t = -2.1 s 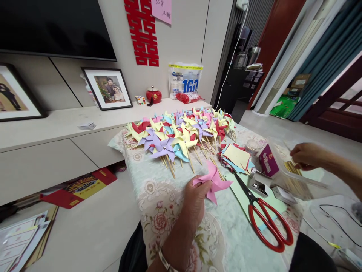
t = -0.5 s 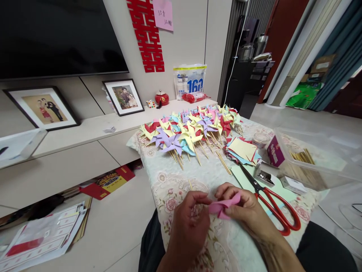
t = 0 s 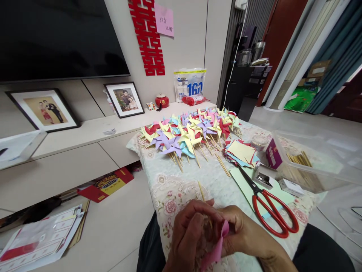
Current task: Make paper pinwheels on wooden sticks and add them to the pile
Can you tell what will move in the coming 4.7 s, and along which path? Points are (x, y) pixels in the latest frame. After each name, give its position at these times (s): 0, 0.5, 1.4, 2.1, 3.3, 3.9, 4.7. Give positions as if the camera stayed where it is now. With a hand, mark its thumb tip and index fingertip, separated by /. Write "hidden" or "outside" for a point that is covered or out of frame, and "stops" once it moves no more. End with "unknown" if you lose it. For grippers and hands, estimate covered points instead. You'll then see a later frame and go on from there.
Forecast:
pink paper pinwheel: (218, 243) (216, 247) (227, 229) (227, 229) (225, 228) (228, 231) (227, 232)
wooden stick: (204, 199) (203, 212) (219, 215) (221, 215) (219, 214) hidden hidden
left hand: (202, 210)/(218, 219) (201, 193)/(201, 194) (219, 214)/(215, 217) (223, 214)/(219, 222) (218, 215)/(216, 223) (217, 223)/(218, 226) (216, 225)/(217, 230)
right hand: (215, 263)/(215, 249) (210, 262)/(218, 252) (225, 222)/(224, 223) (228, 223)/(224, 223) (226, 222)/(222, 221) (224, 222)/(224, 224) (222, 222)/(223, 227)

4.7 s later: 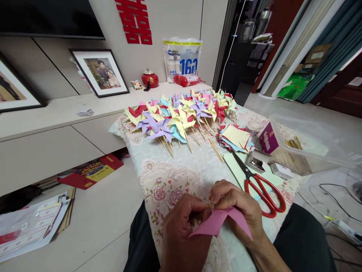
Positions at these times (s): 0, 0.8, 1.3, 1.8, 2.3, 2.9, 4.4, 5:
pink paper pinwheel: (221, 221) (224, 222) (226, 220) (220, 211) (211, 195) (204, 188) (206, 193) (207, 193)
left hand: (208, 214)/(209, 219) (211, 219)/(216, 219) (213, 220)/(221, 219) (207, 215)/(217, 212) (217, 202)/(211, 205) (208, 185)/(205, 189) (206, 192)/(199, 198) (206, 192)/(199, 199)
right hand: (215, 211)/(216, 216) (219, 211)/(220, 215) (224, 212)/(224, 208) (221, 202)/(216, 204) (216, 200)/(212, 189) (216, 198)/(216, 185) (218, 195)/(218, 205) (221, 192)/(215, 183)

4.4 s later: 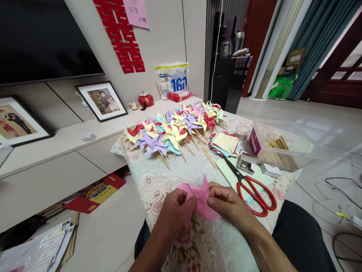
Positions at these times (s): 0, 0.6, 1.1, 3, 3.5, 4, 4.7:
pink paper pinwheel: (197, 199) (198, 198) (200, 200) (194, 163) (203, 137) (185, 130) (183, 132)
wooden stick: hidden hidden hidden (205, 193) (210, 159) (193, 146) (191, 148)
left hand: (197, 198)/(192, 205) (198, 198)/(192, 206) (197, 201)/(197, 206) (194, 182)/(195, 180) (200, 196)/(202, 187) (201, 198)/(204, 189) (201, 201)/(204, 190)
right hand: (206, 199)/(209, 209) (209, 196)/(205, 188) (207, 199)/(198, 192) (204, 194)/(206, 201) (209, 161)/(212, 168) (194, 148)/(194, 153) (194, 150)/(193, 152)

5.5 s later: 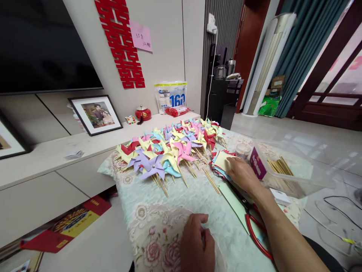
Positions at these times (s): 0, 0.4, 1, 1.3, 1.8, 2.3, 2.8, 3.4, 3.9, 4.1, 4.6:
yellow paper square: (224, 161) (224, 161) (224, 159) (224, 159) (224, 158) (223, 159) (226, 151) (210, 197) (195, 224) (197, 219) (197, 220)
left hand: (204, 231)/(207, 222) (204, 231)/(207, 221) (205, 231)/(208, 222) (205, 230)/(208, 222) (205, 230)/(207, 221) (205, 230)/(207, 222) (204, 230)/(208, 222) (190, 225)/(188, 215) (187, 244)/(195, 228) (188, 232)/(195, 230) (185, 225)/(186, 209)
right hand: (231, 170)/(226, 163) (229, 170)/(229, 170) (228, 167)/(228, 171) (228, 167)/(227, 169) (229, 164)/(227, 168) (232, 163)/(228, 163) (237, 155)/(230, 148) (223, 201)/(215, 189) (210, 234)/(197, 233) (212, 226)/(200, 218) (210, 218)/(202, 202)

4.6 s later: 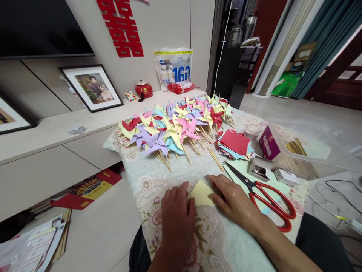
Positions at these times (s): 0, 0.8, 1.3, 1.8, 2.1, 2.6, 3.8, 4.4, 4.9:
yellow paper square: (201, 195) (202, 191) (204, 195) (205, 194) (206, 200) (214, 215) (220, 223) (213, 213) (212, 211)
left hand: (187, 197)/(189, 184) (202, 218)/(207, 203) (202, 219)/(203, 205) (199, 227)/(203, 223) (211, 211)/(205, 204) (213, 216)/(214, 214) (212, 216)/(214, 221) (197, 216)/(205, 204) (205, 229)/(211, 209)
right hand: (213, 193)/(206, 179) (219, 218)/(203, 204) (226, 202)/(214, 192) (218, 201)/(214, 185) (216, 208)/(212, 193) (225, 207)/(220, 195) (219, 205)/(225, 212) (213, 195)/(213, 189) (211, 193)/(209, 190)

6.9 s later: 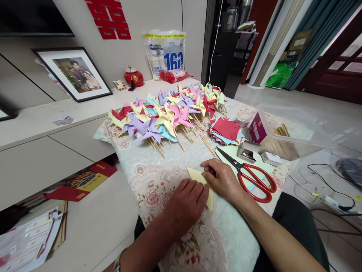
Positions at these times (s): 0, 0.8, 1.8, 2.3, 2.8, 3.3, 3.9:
yellow paper square: (203, 184) (198, 179) (196, 177) (201, 173) (204, 176) (205, 179) (205, 182)
left hand: (204, 194)/(209, 187) (188, 186)/(189, 170) (188, 193)/(190, 174) (198, 181)/(198, 175) (199, 183)/(200, 184) (199, 182)/(198, 183) (199, 182)/(197, 182)
right hand: (206, 172)/(201, 168) (202, 180)/(204, 183) (201, 176)/(206, 184) (205, 174)/(209, 182) (205, 175)/(207, 182) (203, 175)/(209, 183) (203, 177)/(212, 183)

